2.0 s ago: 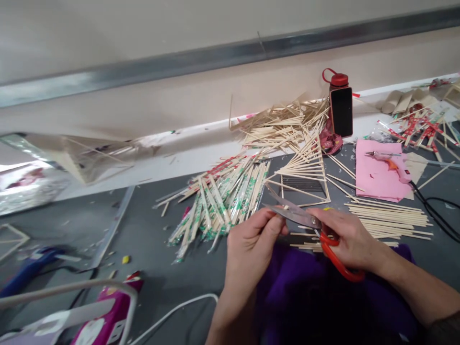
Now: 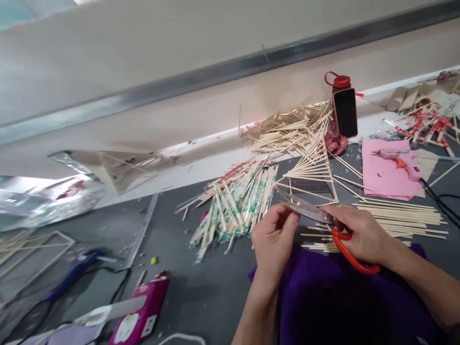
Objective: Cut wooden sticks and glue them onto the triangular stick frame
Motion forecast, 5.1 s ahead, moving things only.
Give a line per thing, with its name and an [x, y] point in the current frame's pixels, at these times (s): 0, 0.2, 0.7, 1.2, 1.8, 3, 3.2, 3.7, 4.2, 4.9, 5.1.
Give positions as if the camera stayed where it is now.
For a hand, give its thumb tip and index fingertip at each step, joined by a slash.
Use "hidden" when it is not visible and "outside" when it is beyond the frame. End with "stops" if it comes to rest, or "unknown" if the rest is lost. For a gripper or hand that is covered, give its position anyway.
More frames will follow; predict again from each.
short wooden stick: [296, 208] [296, 209] [300, 211] [296, 212] [297, 208] [298, 215] [299, 210] [307, 211] [307, 213] [300, 207] [301, 207]
left hand: [295, 211]/[296, 216] [292, 213]/[297, 222] [297, 213]/[302, 221] [296, 213]/[299, 215] [298, 211]/[296, 217] [298, 216]/[298, 220] [301, 212]/[300, 215] [306, 214]/[311, 212] [307, 214]/[307, 214] [305, 209]/[301, 209] [302, 210]/[303, 219]
right hand: [335, 233]/[318, 212] [335, 234]/[318, 212] [336, 233]/[318, 211] [338, 229]/[320, 216] [339, 227]/[323, 208] [345, 231]/[323, 217] [343, 227]/[324, 212] [340, 231]/[324, 210] [340, 233]/[323, 212] [344, 226]/[325, 209] [343, 226]/[326, 211]

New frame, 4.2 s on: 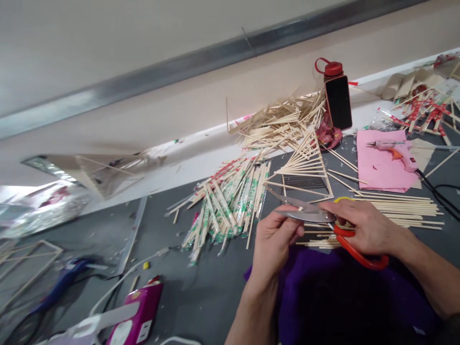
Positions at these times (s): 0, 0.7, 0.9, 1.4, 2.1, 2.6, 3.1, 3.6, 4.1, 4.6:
short wooden stick: [298, 213] [292, 206] [292, 206] [304, 212] [297, 219] [295, 209] [295, 215] [293, 207] [293, 211] [292, 206]
left hand: [298, 214]/[299, 213] [297, 209]/[293, 208] [293, 209]/[295, 218] [303, 216]/[307, 212] [300, 227]/[299, 233] [290, 214]/[294, 217] [296, 219]/[295, 221] [292, 211]/[291, 216] [294, 212]/[294, 217] [295, 209]/[292, 211]
right hand: [335, 230]/[316, 210] [338, 222]/[319, 207] [338, 223]/[319, 208] [334, 231]/[316, 206] [338, 233]/[317, 212] [333, 229]/[318, 207] [337, 232]/[318, 213] [337, 225]/[318, 207] [337, 227]/[317, 210] [339, 221]/[322, 206]

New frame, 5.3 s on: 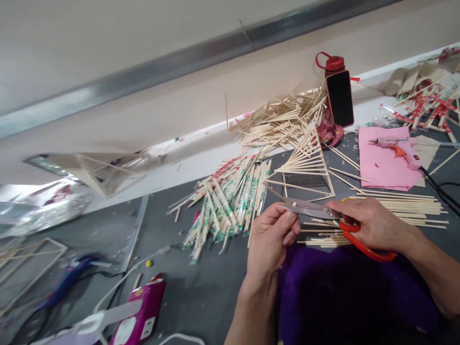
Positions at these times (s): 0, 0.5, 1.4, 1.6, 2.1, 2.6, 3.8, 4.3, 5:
short wooden stick: [293, 208] [293, 203] [298, 210] [297, 213] [297, 203] [297, 207] [302, 209] [302, 213] [301, 206]
left hand: [295, 210]/[293, 217] [294, 208]/[293, 213] [301, 214]/[300, 214] [299, 217]/[297, 218] [295, 209]/[297, 217] [301, 210]/[298, 220] [303, 211]/[305, 219] [303, 216]/[304, 219] [302, 210]/[301, 218]
right hand: [342, 220]/[324, 213] [342, 219]/[324, 206] [341, 226]/[322, 211] [340, 229]/[321, 214] [339, 222]/[323, 209] [343, 224]/[323, 213] [341, 227]/[323, 208] [343, 228]/[323, 212] [343, 224]/[324, 206]

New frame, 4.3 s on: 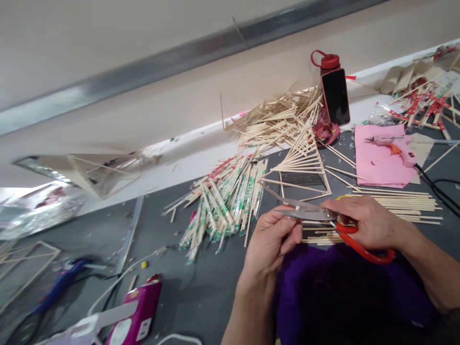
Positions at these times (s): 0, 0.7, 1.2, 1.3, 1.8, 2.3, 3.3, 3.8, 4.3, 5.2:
short wooden stick: [296, 212] [296, 205] [299, 209] [300, 209] [298, 206] [297, 207] [295, 207] [291, 222] [303, 213] [303, 210]
left hand: [297, 215]/[298, 218] [297, 209]/[296, 217] [301, 210]/[301, 220] [300, 210]/[300, 221] [301, 210]/[298, 213] [301, 209]/[299, 220] [299, 209]/[296, 220] [291, 218]/[298, 227] [307, 214]/[306, 224] [307, 213]/[306, 214]
right hand: [338, 226]/[319, 211] [339, 222]/[319, 205] [335, 228]/[317, 208] [335, 228]/[318, 210] [338, 223]/[318, 206] [341, 224]/[319, 214] [342, 223]/[320, 213] [340, 229]/[321, 212] [332, 236]/[318, 207] [337, 226]/[319, 207]

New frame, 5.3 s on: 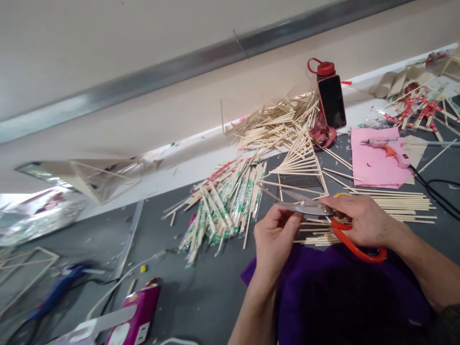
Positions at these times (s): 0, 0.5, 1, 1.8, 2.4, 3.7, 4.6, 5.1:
short wooden stick: [300, 208] [299, 213] [297, 210] [304, 212] [302, 220] [302, 208] stops
left hand: [301, 213]/[299, 214] [301, 216]/[301, 222] [299, 212]/[298, 213] [301, 219]/[305, 226] [303, 227]/[302, 236] [296, 216]/[302, 222] [300, 213]/[302, 219] [295, 214]/[300, 222]
right hand: [334, 223]/[317, 205] [338, 225]/[317, 212] [338, 223]/[318, 208] [332, 229]/[315, 209] [334, 233]/[317, 213] [330, 229]/[315, 208] [338, 222]/[319, 206] [336, 226]/[318, 210]

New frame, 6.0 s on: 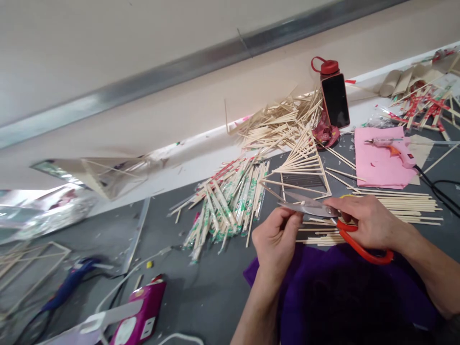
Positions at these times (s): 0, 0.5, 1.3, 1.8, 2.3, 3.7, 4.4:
scissors with red and yellow handles: [335, 214] [339, 221] [336, 217] [337, 208] [396, 186] [380, 185] [380, 185]
short wooden stick: [300, 207] [300, 217] [297, 213] [284, 223] [309, 210] [329, 221] [326, 219]
left hand: [296, 215]/[300, 221] [299, 224]/[303, 229] [299, 216]/[300, 226] [285, 207]/[288, 216] [315, 208]/[316, 215] [331, 226]/[331, 234] [325, 222]/[327, 230]
right hand: [341, 224]/[321, 208] [341, 232]/[324, 217] [340, 228]/[324, 214] [331, 240]/[324, 201] [385, 194]/[398, 179] [329, 218]/[346, 229] [325, 213]/[336, 228]

